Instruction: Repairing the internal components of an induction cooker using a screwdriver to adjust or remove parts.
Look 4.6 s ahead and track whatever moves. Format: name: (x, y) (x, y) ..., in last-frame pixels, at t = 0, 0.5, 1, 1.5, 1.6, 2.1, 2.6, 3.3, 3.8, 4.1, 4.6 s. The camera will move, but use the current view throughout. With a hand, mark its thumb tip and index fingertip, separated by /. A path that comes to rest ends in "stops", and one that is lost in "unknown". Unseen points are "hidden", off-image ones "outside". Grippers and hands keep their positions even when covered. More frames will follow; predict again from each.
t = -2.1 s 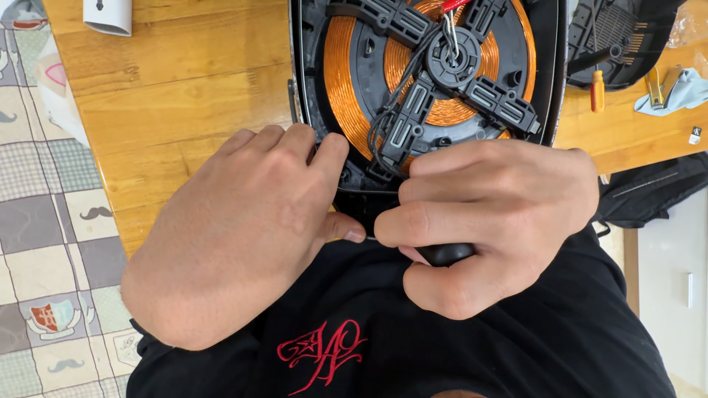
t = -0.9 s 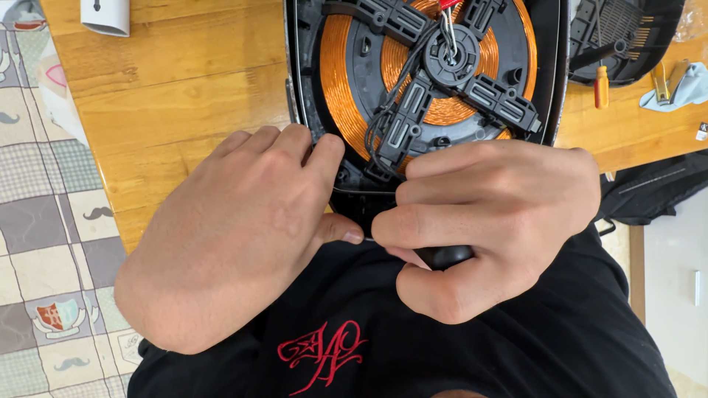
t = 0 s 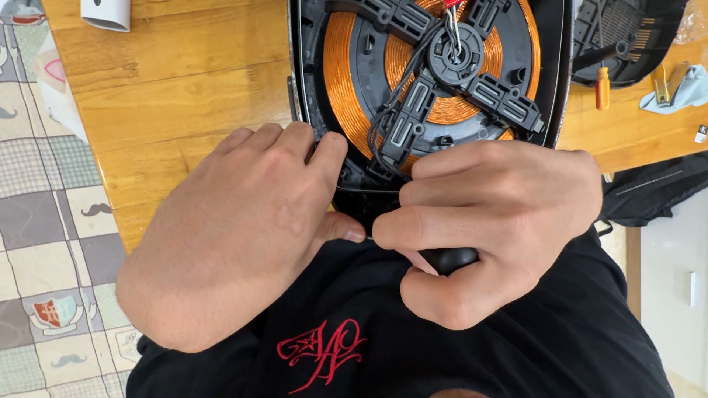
right hand: (417, 248)/(433, 276) (413, 251)/(423, 274) (392, 246)/(419, 271) (398, 245)/(417, 274) (404, 246)/(426, 257) (410, 253)/(437, 270) (412, 257)/(421, 274) (412, 254)/(419, 278) stops

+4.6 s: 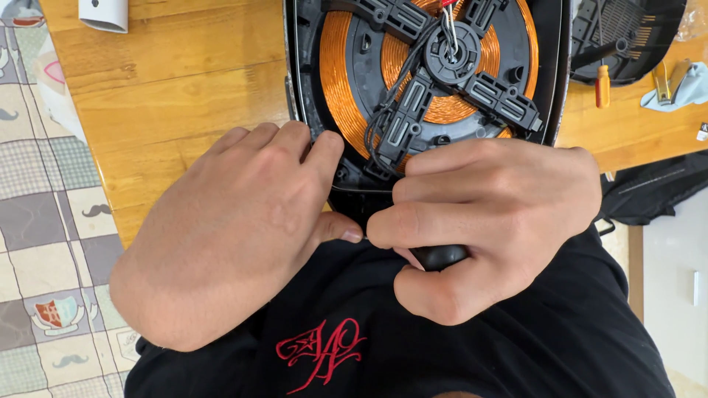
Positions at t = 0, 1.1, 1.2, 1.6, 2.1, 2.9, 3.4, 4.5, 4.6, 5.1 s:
black-handled screwdriver: (438, 256) (437, 257) (436, 258) (444, 264) (447, 267) (441, 267) (441, 267) (446, 275) stops
right hand: (406, 250)/(417, 276) (401, 257)/(421, 268) (403, 255)/(419, 273) (412, 262)/(423, 284) (417, 254)/(429, 285) (415, 263)/(427, 288) (413, 266)/(424, 286) (419, 261)/(436, 290) (418, 264)/(432, 290) (415, 263)/(426, 288)

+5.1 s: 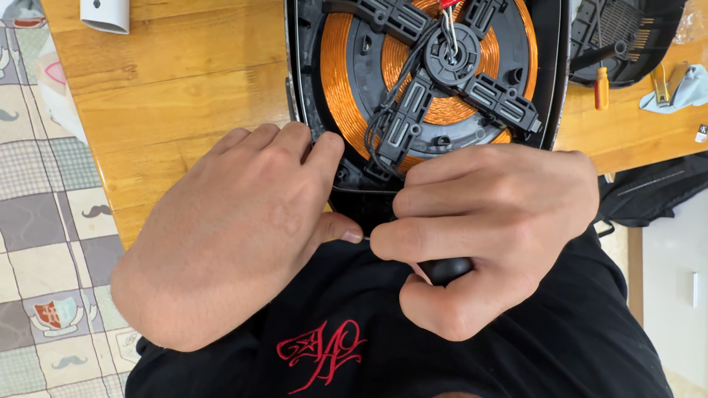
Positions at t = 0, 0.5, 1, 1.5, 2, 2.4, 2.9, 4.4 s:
black-handled screwdriver: (445, 270) (441, 266) (435, 259) (437, 262) (439, 263) (437, 263) (435, 260) (441, 256)
left hand: (359, 228)/(311, 191) (357, 228)/(311, 190) (356, 231)/(310, 187) (356, 229)/(309, 191) (357, 228)/(309, 191) (356, 229)/(310, 189) (356, 229)/(311, 188) (388, 225)/(385, 216)
right hand: (415, 261)/(426, 286) (404, 253)/(421, 285) (408, 247)/(424, 284) (411, 252)/(424, 285) (409, 253)/(431, 281) (408, 245)/(437, 275) (406, 247)/(436, 264) (406, 260)/(407, 269)

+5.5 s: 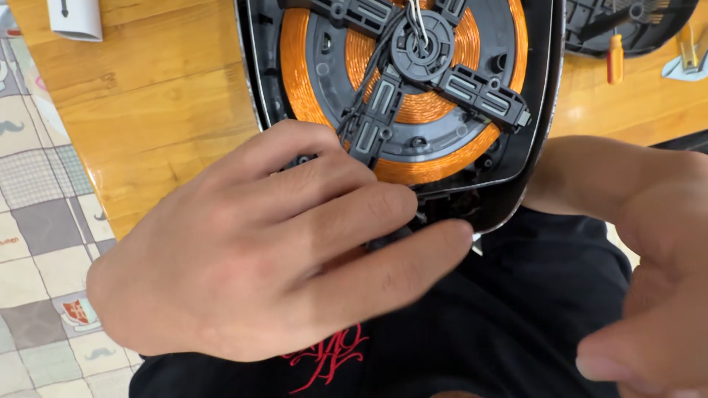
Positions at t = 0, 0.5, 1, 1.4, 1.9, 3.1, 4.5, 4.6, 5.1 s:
black-handled screwdriver: (391, 238) (394, 256) (404, 262) (410, 265) (416, 299) (444, 318) (430, 270) (430, 261) (428, 248)
left hand: (407, 216)/(450, 231) (394, 214)/(407, 266) (413, 230)/(406, 217) (388, 217)/(356, 239) (366, 257)/(350, 268) (379, 265)/(356, 255) (342, 224)/(349, 219) (345, 227)/(345, 221) (339, 221)/(344, 226)

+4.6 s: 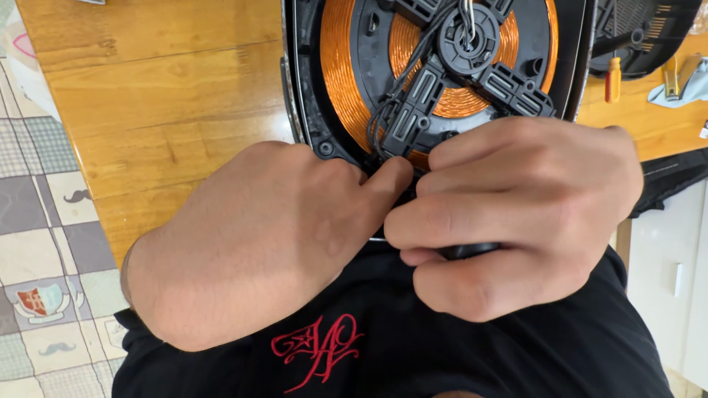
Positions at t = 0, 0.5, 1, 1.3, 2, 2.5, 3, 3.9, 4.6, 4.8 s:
black-handled screwdriver: (468, 251) (465, 238) (464, 240) (461, 238) (465, 235) (468, 242) (481, 244) (475, 246) stops
left hand: (363, 214)/(363, 207) (356, 207)/(363, 212) (366, 211)/(363, 213) (354, 209)/(366, 210) (362, 206)/(371, 203) (361, 205)/(375, 195) (359, 211)/(364, 204) (363, 205)/(375, 190) (370, 210)/(372, 197) (371, 209)/(371, 196)
right hand: (439, 271)/(433, 273) (430, 247)/(433, 263) (428, 243)/(439, 263) (418, 246)/(441, 257) (421, 233)/(421, 235) (437, 241)/(445, 270) (408, 243)/(460, 263) (439, 236)/(447, 271) (436, 226)/(458, 263) (424, 227)/(465, 255)

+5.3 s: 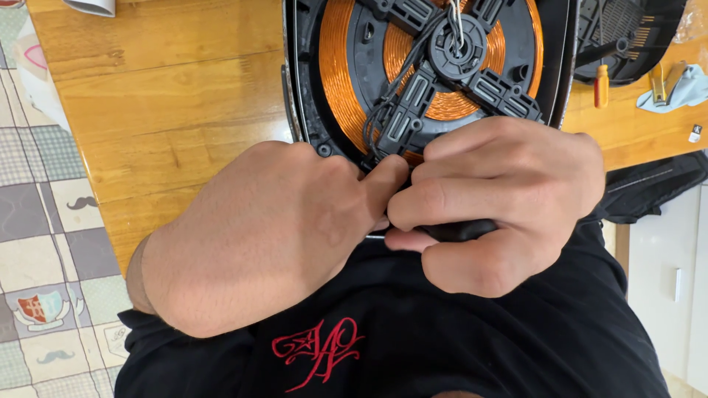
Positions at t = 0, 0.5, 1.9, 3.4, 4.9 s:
black-handled screwdriver: (460, 230) (461, 238) (463, 238) (463, 242) (463, 246)
right hand: (403, 217)/(458, 243) (430, 224)/(419, 235) (404, 223)/(457, 253) (425, 221)/(464, 250) (431, 229)/(440, 245)

